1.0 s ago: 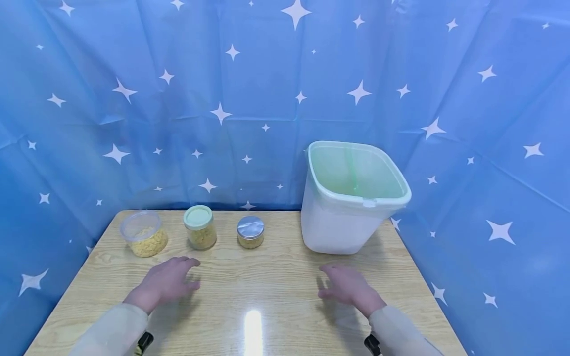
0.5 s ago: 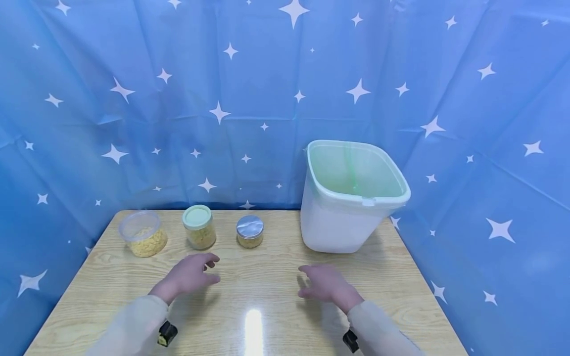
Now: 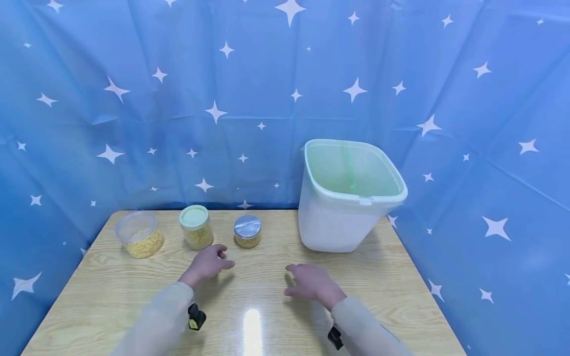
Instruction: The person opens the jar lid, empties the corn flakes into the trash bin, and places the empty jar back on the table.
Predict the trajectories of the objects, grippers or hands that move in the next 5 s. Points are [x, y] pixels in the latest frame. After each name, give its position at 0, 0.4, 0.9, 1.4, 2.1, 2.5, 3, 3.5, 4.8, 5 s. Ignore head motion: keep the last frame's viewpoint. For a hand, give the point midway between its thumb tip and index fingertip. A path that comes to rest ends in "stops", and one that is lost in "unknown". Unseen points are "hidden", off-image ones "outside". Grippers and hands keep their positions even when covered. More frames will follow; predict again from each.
small clear jar: [248, 237] [248, 237] [248, 237] [249, 235] [252, 238] [251, 239] [248, 251] [251, 264] [252, 270] [253, 270]
silver metal jar lid: [248, 225] [248, 225] [248, 225] [249, 225] [252, 228] [254, 232] [255, 245] [262, 258] [263, 263] [264, 263]
left hand: [236, 257] [244, 246] [249, 243] [254, 236] [257, 236] [258, 241] [257, 252] [263, 265] [267, 272] [267, 272]
right hand: [293, 281] [287, 279] [284, 278] [285, 279] [284, 278] [287, 274] [286, 263] [273, 257] [269, 268] [269, 269]

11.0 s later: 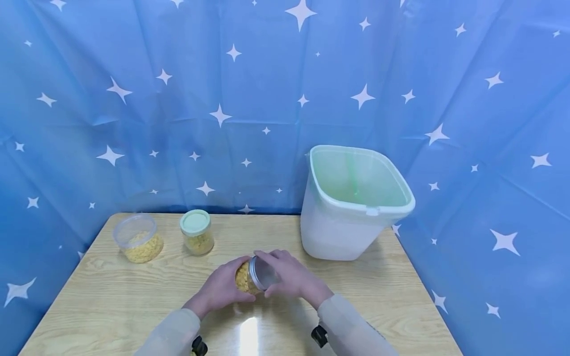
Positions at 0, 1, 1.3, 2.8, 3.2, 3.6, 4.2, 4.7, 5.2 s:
silver metal jar lid: [262, 272] [263, 271] [264, 272] [265, 272] [267, 271] [274, 269] [287, 270] [304, 272] [312, 281]
right hand: [266, 273] [267, 274] [266, 275] [267, 275] [268, 274] [275, 271] [290, 269] [308, 272] [316, 280]

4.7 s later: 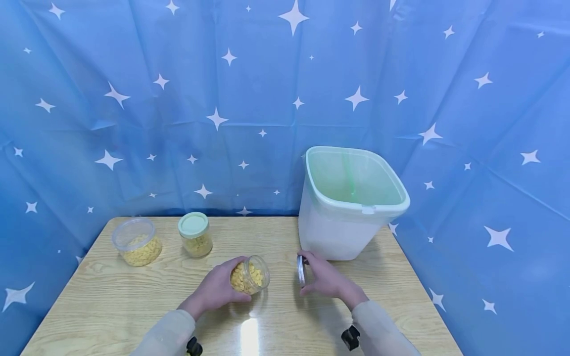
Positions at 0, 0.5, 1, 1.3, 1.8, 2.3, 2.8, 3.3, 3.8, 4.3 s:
small clear jar: [249, 275] [250, 275] [249, 274] [249, 272] [248, 272] [248, 271] [248, 268] [258, 258] [270, 231] [276, 204]
silver metal jar lid: [301, 271] [309, 280] [309, 282] [311, 283] [312, 284] stops
left hand: [257, 278] [256, 278] [256, 276] [256, 275] [255, 274] [255, 274] [256, 269] [265, 261] [279, 234] [285, 206]
right hand: [306, 272] [314, 279] [314, 282] [317, 283] [322, 287] [325, 288] [344, 277] [388, 255] [413, 215] [405, 207]

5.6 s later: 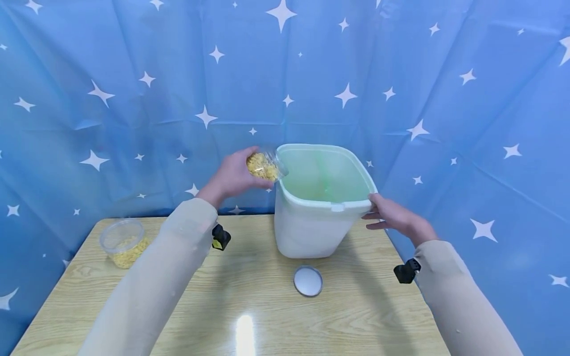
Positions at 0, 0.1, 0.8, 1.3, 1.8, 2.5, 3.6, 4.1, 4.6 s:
small clear jar: [266, 166] [265, 163] [274, 159] [279, 160] [282, 162] stops
left hand: [273, 166] [271, 163] [278, 157] [282, 158] [284, 159] stops

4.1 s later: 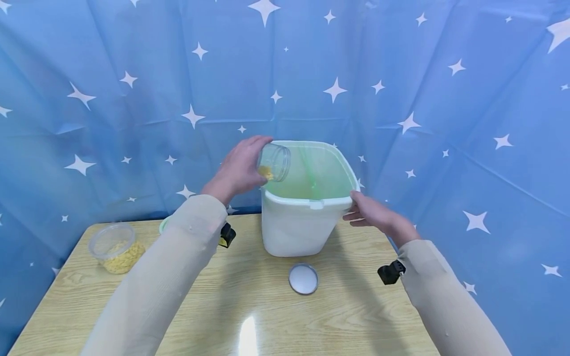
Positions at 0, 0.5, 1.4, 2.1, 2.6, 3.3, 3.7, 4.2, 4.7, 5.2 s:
small clear jar: [274, 162] [273, 163] [277, 161] [280, 165] [270, 162] [241, 167] [229, 179] [222, 211] [225, 240] [228, 248]
left hand: [277, 159] [274, 160] [277, 158] [279, 159] [274, 159] [249, 166] [234, 180] [227, 212] [230, 240] [233, 249]

